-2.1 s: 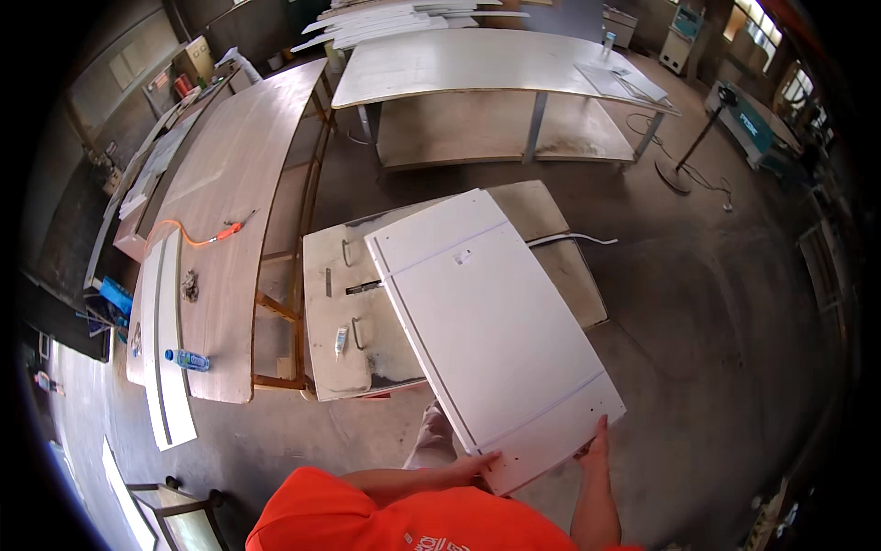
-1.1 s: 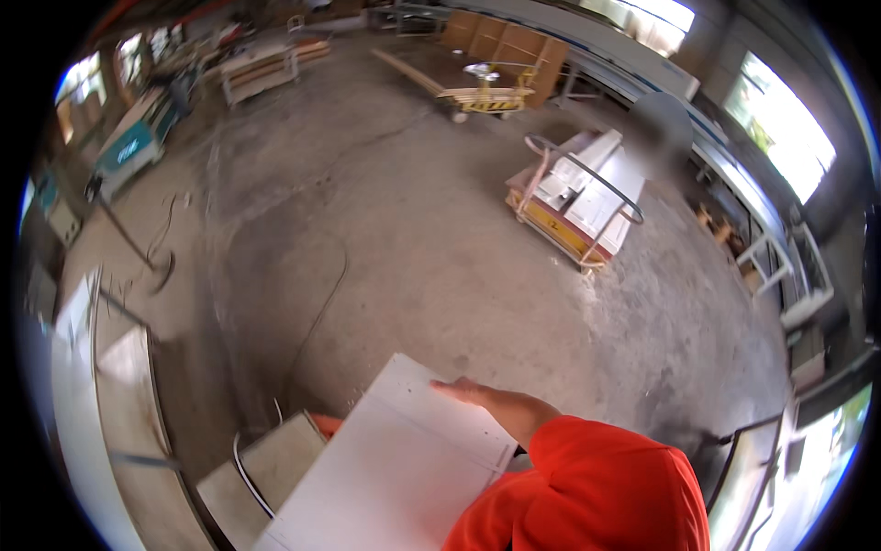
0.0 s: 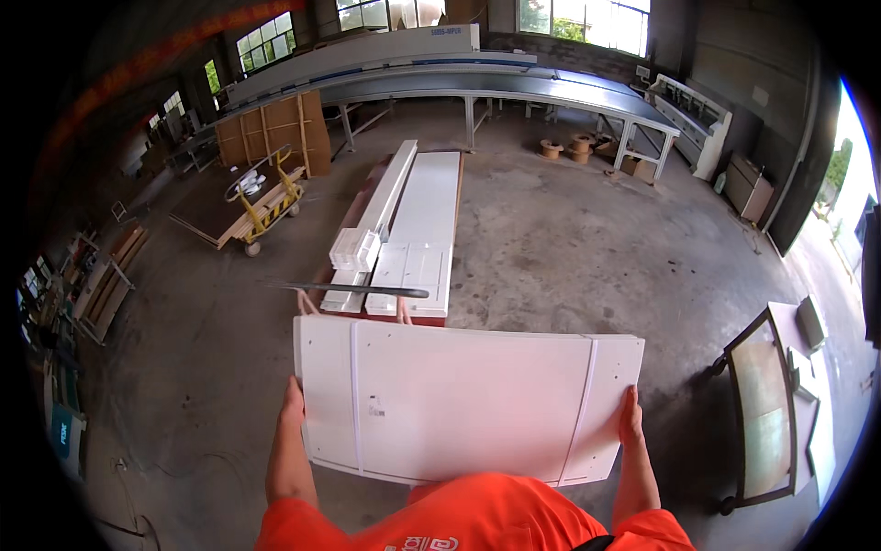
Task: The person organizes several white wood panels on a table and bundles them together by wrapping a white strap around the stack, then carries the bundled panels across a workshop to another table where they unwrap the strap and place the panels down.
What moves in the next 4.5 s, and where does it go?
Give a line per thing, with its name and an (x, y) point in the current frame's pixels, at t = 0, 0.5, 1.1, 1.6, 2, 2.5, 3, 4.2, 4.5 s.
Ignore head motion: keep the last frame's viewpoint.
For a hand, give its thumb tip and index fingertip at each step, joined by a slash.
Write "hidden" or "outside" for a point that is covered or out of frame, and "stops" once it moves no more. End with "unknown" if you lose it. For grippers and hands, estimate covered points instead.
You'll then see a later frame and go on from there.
strapped bundle of white panels: (468, 402) (549, 284) (508, 192) (458, 174) (441, 194) (429, 215) (424, 221) (424, 221) hidden
left hand: (294, 372)/(316, 375) (440, 236)/(446, 252) (415, 198)/(422, 211) (400, 211)/(409, 214) (412, 243)/(422, 247) (415, 259)/(425, 269) (445, 234)/(445, 240) (565, 257)/(563, 258) (578, 264)/(577, 269)
right hand: (633, 387)/(617, 396) (677, 311)/(669, 320) (599, 176)/(598, 187) (503, 130)/(504, 136) (452, 146)/(456, 156) (429, 172)/(435, 180) (431, 182)/(439, 185) (467, 238)/(463, 239) (486, 271)/(478, 272)

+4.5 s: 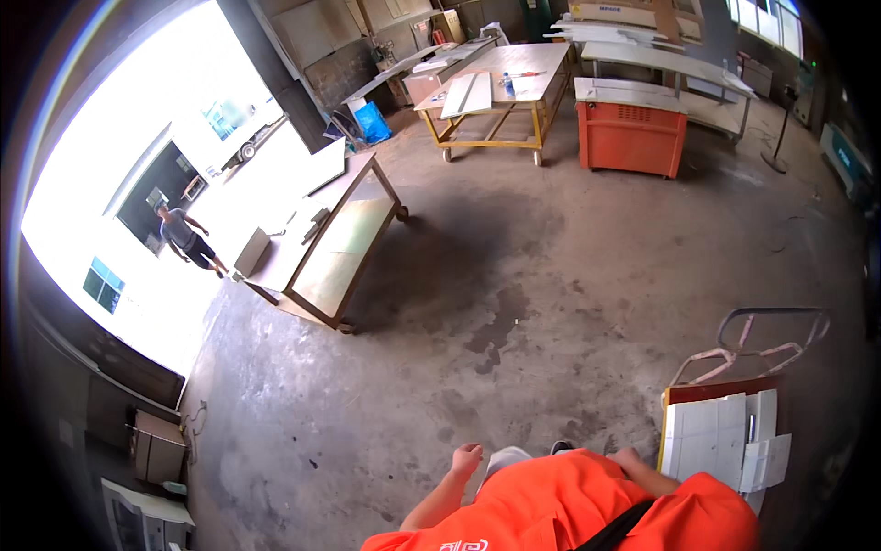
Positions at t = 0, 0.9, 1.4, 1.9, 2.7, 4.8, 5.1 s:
left hand: (478, 458)/(479, 458) (410, 267)/(411, 272) (407, 305)/(410, 312) (365, 232)/(367, 238) (391, 258)/(394, 264) (384, 251)/(386, 257) (379, 252)/(381, 257)
right hand: (605, 468)/(613, 471) (521, 284)/(527, 288) (462, 195)/(465, 196) (441, 207)/(444, 207) (427, 195)/(430, 194) (432, 200)/(435, 200) (434, 201)/(438, 202)

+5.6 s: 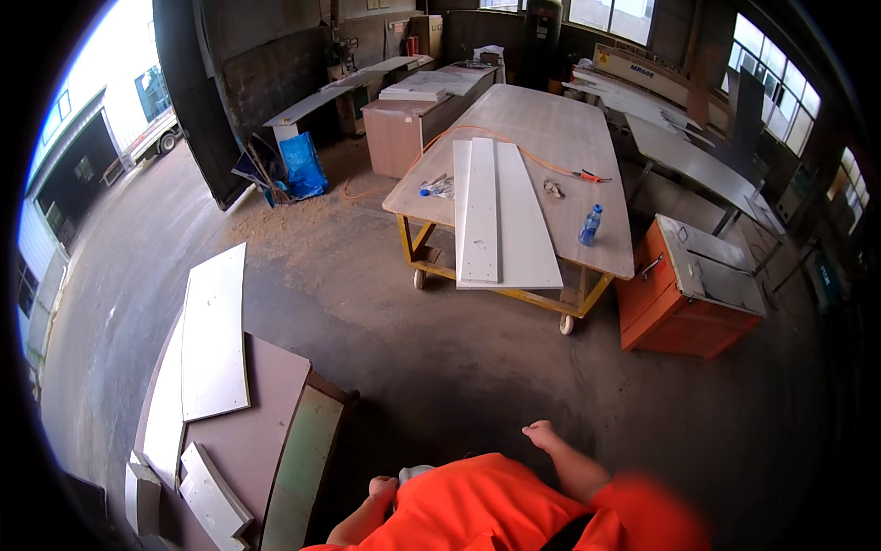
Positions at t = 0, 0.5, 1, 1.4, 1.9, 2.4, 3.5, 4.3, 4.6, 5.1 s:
wide white wood panel: (511, 215) (511, 215) (511, 215) (511, 215) (510, 211) (510, 215) (505, 225) (519, 231) (520, 230) (525, 234)
left hand: (396, 480)/(394, 481) (409, 420)/(406, 422) (440, 343)/(438, 350) (468, 288)/(460, 300) (460, 293)/(457, 303) (457, 321)/(454, 338) (468, 293)/(451, 306) (467, 284)/(448, 291) (463, 295)/(448, 295) (455, 303)/(446, 308)
right hand: (522, 430)/(527, 432) (541, 491)/(542, 499) (518, 433)/(519, 437) (544, 431)/(542, 437) (525, 303)/(532, 307) (481, 316)/(483, 313) (542, 301)/(560, 306) (538, 319)/(557, 322) (497, 314)/(510, 296) (469, 327)/(475, 312)

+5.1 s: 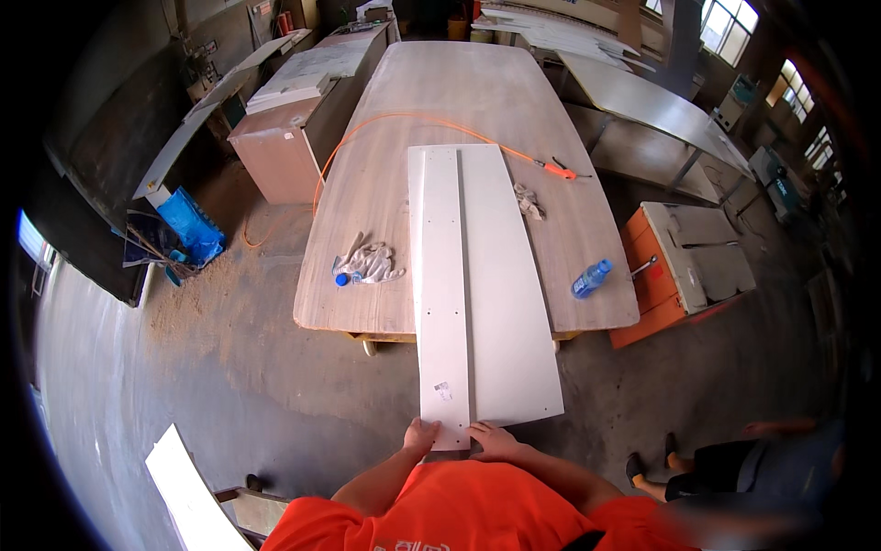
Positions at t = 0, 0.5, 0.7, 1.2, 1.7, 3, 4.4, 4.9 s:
narrow white wood strip: (443, 289) (441, 288) (440, 285) (434, 289) (438, 286) (433, 278) (473, 304) (436, 284)
left hand: (438, 422)/(427, 422) (435, 422)/(434, 439) (432, 417)/(437, 434) (430, 414)/(436, 428) (439, 422)/(409, 397) (433, 406)/(423, 391) (461, 362)/(460, 362) (438, 389)/(417, 385)
right hand: (470, 458)/(468, 428) (461, 442)/(467, 417) (465, 431)/(463, 408) (475, 439)/(474, 422) (534, 493)/(537, 494) (525, 487)/(530, 486) (485, 442)/(474, 426) (497, 468)/(490, 469)

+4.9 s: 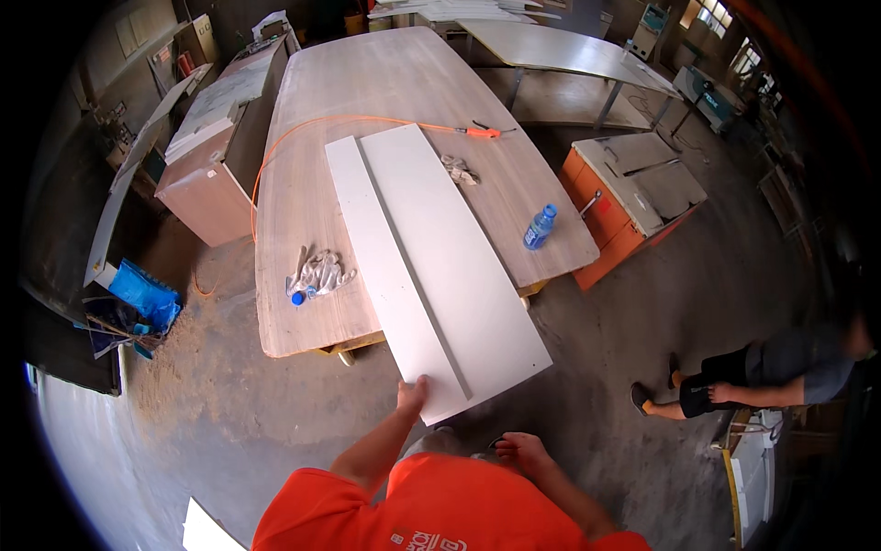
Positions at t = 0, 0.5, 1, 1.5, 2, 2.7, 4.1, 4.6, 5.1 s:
broad white grooved panel: (207, 532) (207, 532) (207, 532) (207, 532) (207, 532) outside outside outside outside
left hand: (423, 377)/(402, 380) (405, 369)/(390, 371) (397, 348)/(400, 356) (448, 410)/(438, 407) (478, 458)/(470, 453) outside/(357, 550) (351, 526)/(383, 522) (345, 546)/(371, 548) outside/(258, 543)
right hand: (506, 436)/(500, 439) (529, 474)/(527, 476) (483, 539)/(481, 540) (417, 503)/(412, 504) (371, 547)/(370, 543) (211, 526)/(200, 517) (227, 516)/(231, 505) (190, 497)/(192, 491) (161, 435)/(173, 431)

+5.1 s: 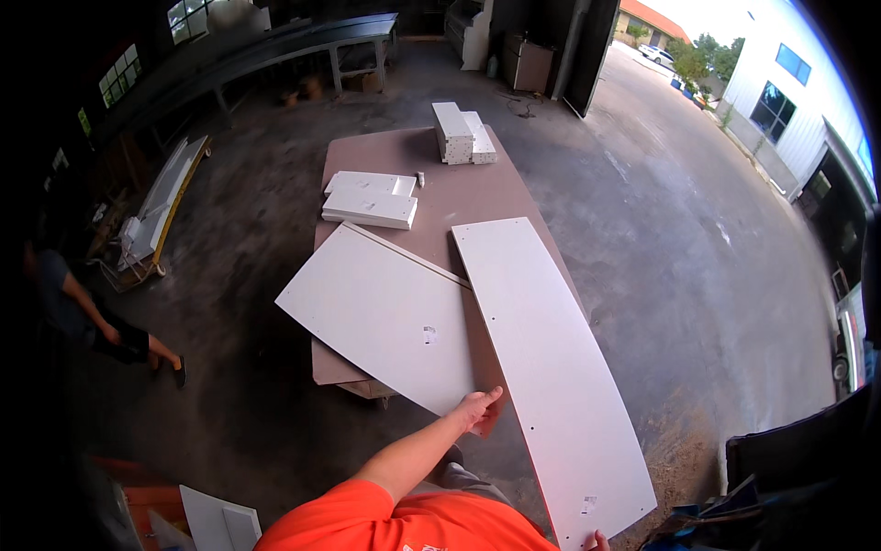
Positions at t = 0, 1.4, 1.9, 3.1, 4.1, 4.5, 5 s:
long white drilled panel: (553, 379) (265, 465) outside outside stops
left hand: (499, 390)/(497, 400) (270, 520)/(276, 516) outside outside outside outside outside/(301, 543)
right hand: (597, 522)/(583, 523) (313, 331)/(301, 353) (201, 444)/(208, 434) (207, 496)/(198, 492) (209, 497)/(206, 494) stops

